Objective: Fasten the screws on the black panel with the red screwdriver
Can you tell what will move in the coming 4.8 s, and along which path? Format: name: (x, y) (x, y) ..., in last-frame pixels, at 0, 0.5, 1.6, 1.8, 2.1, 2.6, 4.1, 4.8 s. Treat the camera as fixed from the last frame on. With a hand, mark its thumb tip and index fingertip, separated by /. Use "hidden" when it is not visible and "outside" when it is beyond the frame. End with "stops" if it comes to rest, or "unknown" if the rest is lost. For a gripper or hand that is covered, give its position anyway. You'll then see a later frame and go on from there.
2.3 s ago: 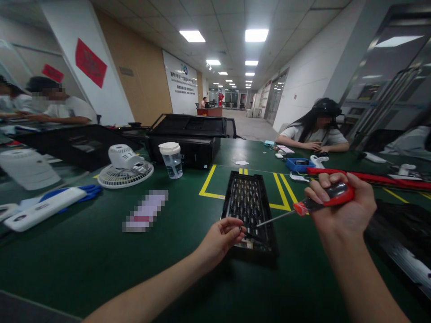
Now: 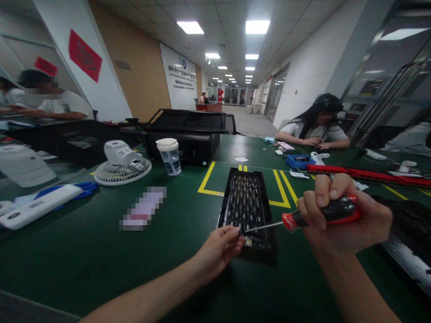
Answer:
red and black screwdriver: (304, 217) (285, 241) (305, 220) (294, 213) (277, 212) (272, 212) (269, 212) (269, 212)
left hand: (238, 229)/(237, 233) (233, 229)/(234, 233) (223, 217)/(225, 218) (221, 217)/(225, 215) (223, 218)/(225, 207) (222, 219)/(226, 211) stops
right hand: (367, 191)/(346, 202) (352, 252)/(317, 243) (364, 207)/(342, 211) (329, 192)/(319, 200) (289, 190)/(287, 198) (281, 188)/(280, 197) (278, 188)/(276, 197) (277, 188)/(275, 197)

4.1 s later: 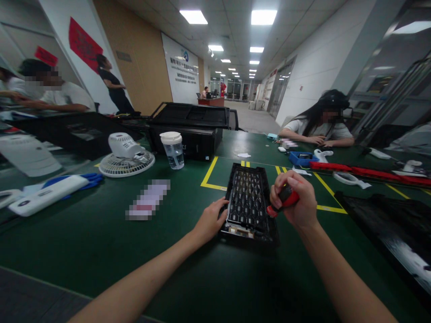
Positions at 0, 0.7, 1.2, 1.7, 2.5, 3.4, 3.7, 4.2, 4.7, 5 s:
red and black screwdriver: (279, 203) (279, 202) (277, 204) (271, 202) (267, 203) (271, 200) stops
right hand: (289, 179)/(286, 188) (288, 179)/(286, 188) (284, 181)/(283, 190) (291, 185)/(275, 185) (279, 187)/(266, 179) (278, 185)/(274, 181) (277, 185)/(279, 183) (277, 185)/(284, 184) (275, 187)/(286, 185) (273, 186)/(284, 184)

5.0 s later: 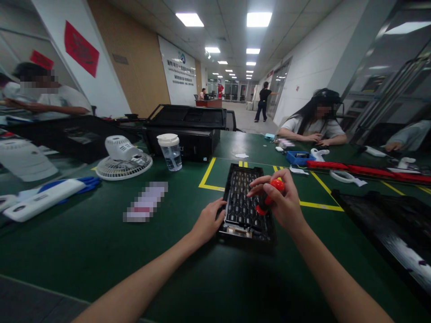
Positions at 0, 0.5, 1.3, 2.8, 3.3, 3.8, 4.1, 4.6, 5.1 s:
right hand: (265, 185)/(275, 183) (268, 184)/(269, 182) (280, 179)/(267, 181) (275, 183)/(273, 182) (274, 185)/(273, 182) (272, 184)/(273, 182) (272, 184)/(273, 182) (270, 185)/(273, 180) (268, 186)/(266, 177)

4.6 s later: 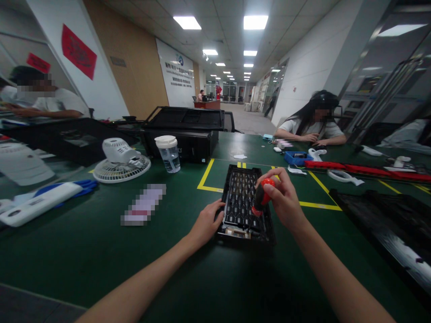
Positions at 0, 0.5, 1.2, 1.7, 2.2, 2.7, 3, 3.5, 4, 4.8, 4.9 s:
right hand: (266, 185)/(269, 180) (264, 186)/(262, 177) (263, 187)/(257, 184) (265, 186)/(263, 185) (266, 186)/(265, 184) (270, 185)/(264, 185) (275, 180)/(262, 182) (271, 183)/(259, 183) (273, 185)/(262, 184) (272, 187)/(267, 183) (271, 187)/(267, 182)

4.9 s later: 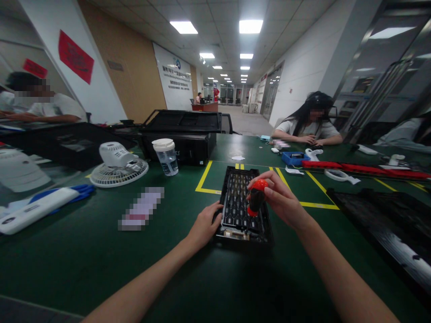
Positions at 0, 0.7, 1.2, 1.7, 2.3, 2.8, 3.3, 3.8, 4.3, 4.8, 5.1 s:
right hand: (265, 188)/(261, 184) (263, 193)/(265, 188) (259, 194)/(265, 188) (256, 194)/(263, 176) (255, 194)/(258, 185) (253, 193)/(258, 186) (252, 193)/(259, 188) (253, 192)/(261, 188) (257, 189)/(258, 184) (273, 181)/(259, 190) (271, 184)/(261, 185)

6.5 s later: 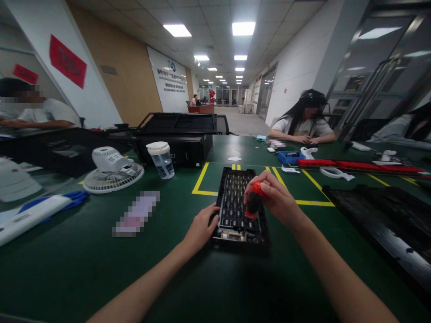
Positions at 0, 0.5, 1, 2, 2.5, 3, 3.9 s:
right hand: (262, 185)/(258, 186) (260, 186)/(259, 190) (260, 186)/(261, 190) (257, 185)/(264, 191) (256, 186)/(266, 192) stops

